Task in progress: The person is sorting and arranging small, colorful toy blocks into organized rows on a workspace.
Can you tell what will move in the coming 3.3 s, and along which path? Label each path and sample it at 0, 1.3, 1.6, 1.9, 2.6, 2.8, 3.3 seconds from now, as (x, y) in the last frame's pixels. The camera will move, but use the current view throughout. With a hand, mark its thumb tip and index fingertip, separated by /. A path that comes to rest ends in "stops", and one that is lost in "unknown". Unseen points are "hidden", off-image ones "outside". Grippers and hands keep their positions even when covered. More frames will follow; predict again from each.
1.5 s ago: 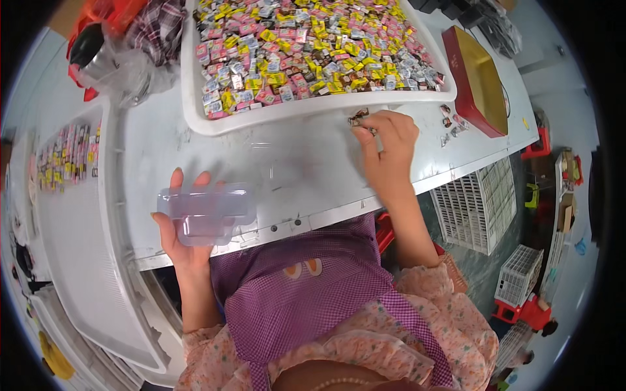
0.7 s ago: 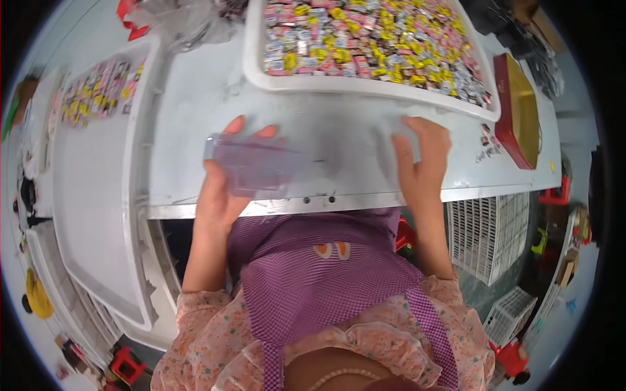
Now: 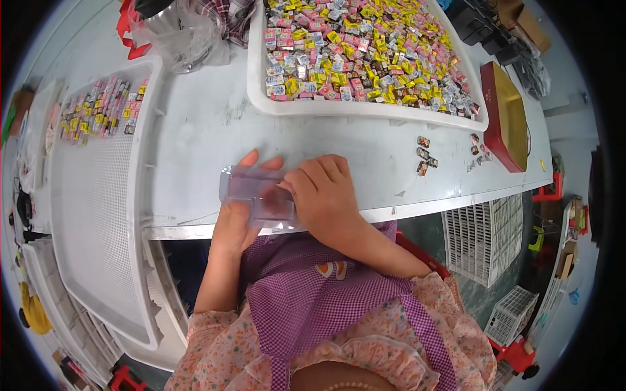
stack of clear plastic trays: (262, 195) (261, 200) (264, 197) (265, 202) (273, 191) (271, 191) (238, 191)
clear plastic tray: (272, 195) (403, 160) (409, 159) stops
clear plastic tray: hidden hidden hidden hidden (277, 194) (274, 194) (292, 174)
left hand: (230, 206)/(253, 153) (214, 206)/(251, 160) (229, 216)/(254, 155) (243, 222)/(256, 154) (267, 211)/(264, 151) (256, 215)/(264, 150) (208, 208)/(212, 159)
right hand: (288, 186)/(290, 179) (419, 146)/(418, 138) (322, 187)/(322, 166) (285, 193)/(281, 180) (287, 181)/(291, 170) (286, 181)/(290, 170) (308, 155)/(308, 149)

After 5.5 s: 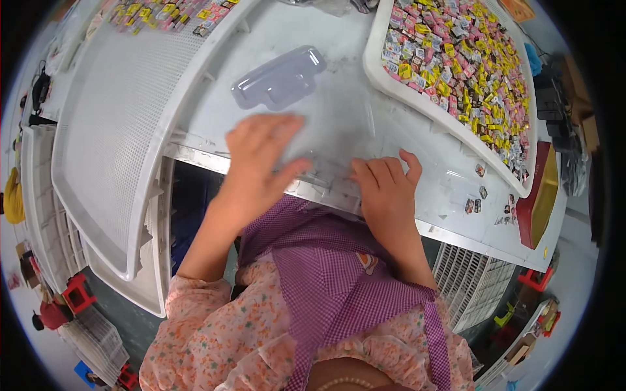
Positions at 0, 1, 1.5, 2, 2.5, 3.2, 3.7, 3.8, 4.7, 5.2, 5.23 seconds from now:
clear plastic tray: (328, 174) (335, 176) (287, 153) (319, 157) (323, 153) (337, 163) stops
handful of mixed toy blocks: hidden hidden hidden hidden hidden hidden (434, 61) (431, 45) (406, 35) stops
handful of brown and white toy blocks: hidden hidden hidden hidden hidden hidden (476, 99) (485, 91) (510, 120) (484, 186) (485, 186)
left hand: (293, 153)/(285, 108) (309, 157)/(316, 142) (249, 133)/(256, 117) (341, 155)/(361, 117) (353, 155)/(357, 115) (430, 99)/(434, 76) (435, 68)/(445, 56) (437, 55)/(446, 43) (428, 18)/(429, 19) stops
right hand: (358, 177)/(356, 164) (367, 179)/(366, 178) (385, 172)/(388, 166) (391, 166)/(409, 134) (404, 175)/(428, 142) (461, 96)/(470, 87) (471, 99)/(479, 86) (475, 91)/(485, 81) (524, 108)/(518, 95) (505, 171)/(498, 161) (506, 171)/(499, 162)

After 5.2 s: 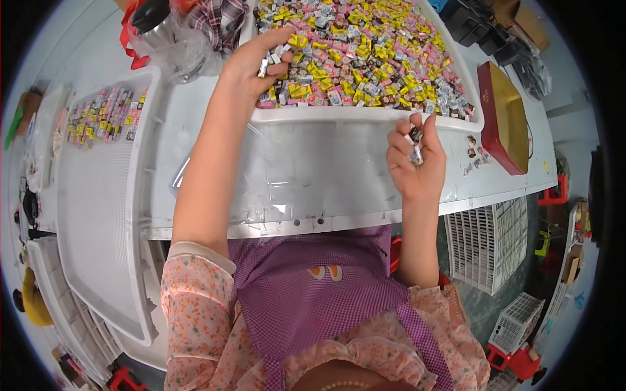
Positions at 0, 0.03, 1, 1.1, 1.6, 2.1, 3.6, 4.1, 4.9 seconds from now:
handful of mixed toy blocks: (272, 59) (273, 58) hidden hidden (286, 25) (300, 121) (339, 141) (324, 169) hidden
handful of brown and white toy blocks: (416, 146) (416, 146) hidden hidden (389, 155) hidden hidden hidden hidden
pink toy block: hidden hidden hidden (352, 46) (364, 140) (364, 141) hidden hidden hidden
pink toy block: hidden hidden hidden hidden hidden (339, 116) (352, 136) hidden hidden
left hand: (285, 31)/(291, 32) (287, 32)/(292, 32) (319, 50)/(321, 42) (322, 51)/(322, 45) (302, 18)/(300, 24) (330, 117)/(327, 118) (346, 139)/(342, 136) (347, 137)/(352, 141) (341, 142)/(341, 135)
right hand: (432, 117)/(415, 114) (432, 117)/(416, 114) (339, 56)/(339, 50) (353, 53)/(351, 46) (373, 142)/(370, 134) (363, 149)/(366, 143) (368, 150)/(366, 137) (361, 147)/(357, 130) (367, 149)/(355, 132)

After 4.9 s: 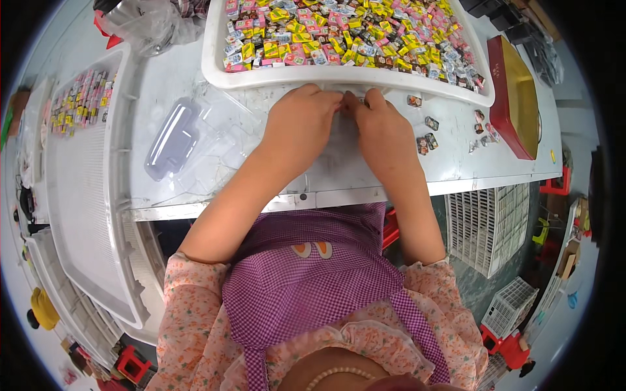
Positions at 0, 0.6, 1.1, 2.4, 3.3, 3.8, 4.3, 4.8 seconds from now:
handful of mixed toy blocks: hidden hidden (299, 122) (294, 109) (270, 108) (280, 115) (275, 133) (255, 141)
handful of brown and white toy blocks: hidden hidden (390, 130) (356, 124) (371, 129) (380, 132) (389, 144) hidden
brown toy block: hidden hidden hidden hidden hidden hidden (384, 111) (319, 111)
left hand: (332, 108)/(332, 100) (334, 107)/(335, 98) (324, 108)/(329, 96) (313, 112)/(315, 108) (291, 103)/(294, 102) (301, 108)/(305, 101) (279, 95)/(297, 96) (255, 101)/(276, 101)
right hand: (362, 117)/(349, 97) (363, 112)/(356, 95) (389, 104)/(379, 94) (333, 119)/(336, 100) (339, 121)/(331, 102) (388, 103)/(365, 92) (394, 113)/(381, 99) (327, 111)/(314, 100)

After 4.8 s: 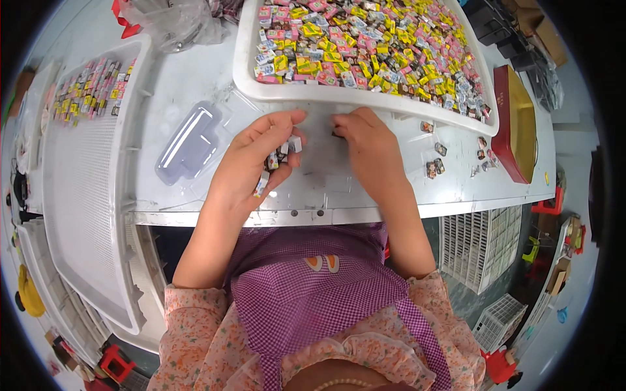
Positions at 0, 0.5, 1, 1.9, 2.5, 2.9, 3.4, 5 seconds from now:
handful of mixed toy blocks: (279, 156) (278, 71) (291, 96) (310, 138) hidden hidden hidden (267, 136)
yellow toy block: hidden hidden hidden (373, 132) (375, 157) hidden hidden (318, 132)
left hand: (284, 117)/(301, 118) (296, 71)/(296, 67) (291, 69)/(297, 61) (323, 143)/(316, 133) (315, 147)/(324, 133) (314, 142)/(314, 134) (312, 146)/(309, 138) (287, 141)/(286, 124)
right hand: (345, 132)/(334, 120) (343, 135)/(338, 124) (389, 70)/(391, 62) (372, 140)/(372, 123) (368, 158)/(368, 145) (363, 156)/(362, 141) (362, 156)/(360, 141) (327, 155)/(315, 138)

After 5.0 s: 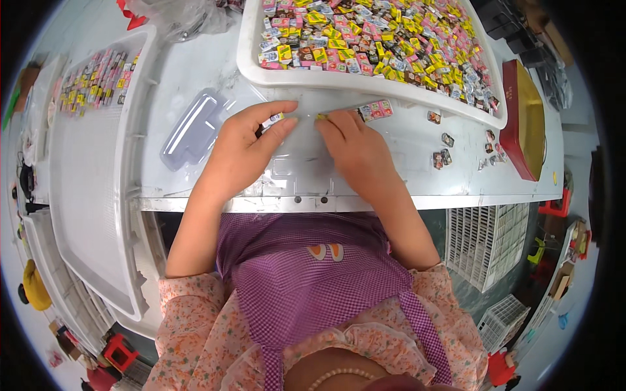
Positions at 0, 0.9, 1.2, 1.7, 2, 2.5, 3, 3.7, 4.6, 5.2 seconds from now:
handful of mixed toy blocks: (271, 121) (281, 136) (281, 157) (332, 129) hidden hidden hidden hidden hidden hidden
handful of brown and white toy blocks: hidden hidden hidden (418, 153) (399, 158) hidden hidden hidden hidden hidden
left hand: (291, 126)/(290, 110) (300, 140)/(301, 124) (294, 124)/(306, 122) (342, 123)/(340, 121) (350, 127)/(342, 128) (347, 130)/(343, 131) (334, 142)/(339, 138) (334, 145)/(337, 145) (337, 142)/(340, 142) (334, 141)/(342, 138)
right hand: (332, 141)/(320, 124) (335, 138)/(321, 122) (359, 121)/(354, 104) (428, 119)/(413, 106) (403, 126)/(392, 118) (380, 128)/(378, 113) (370, 129)/(367, 120) (370, 146)/(366, 136) (361, 161)/(364, 139) (365, 145)/(361, 135)

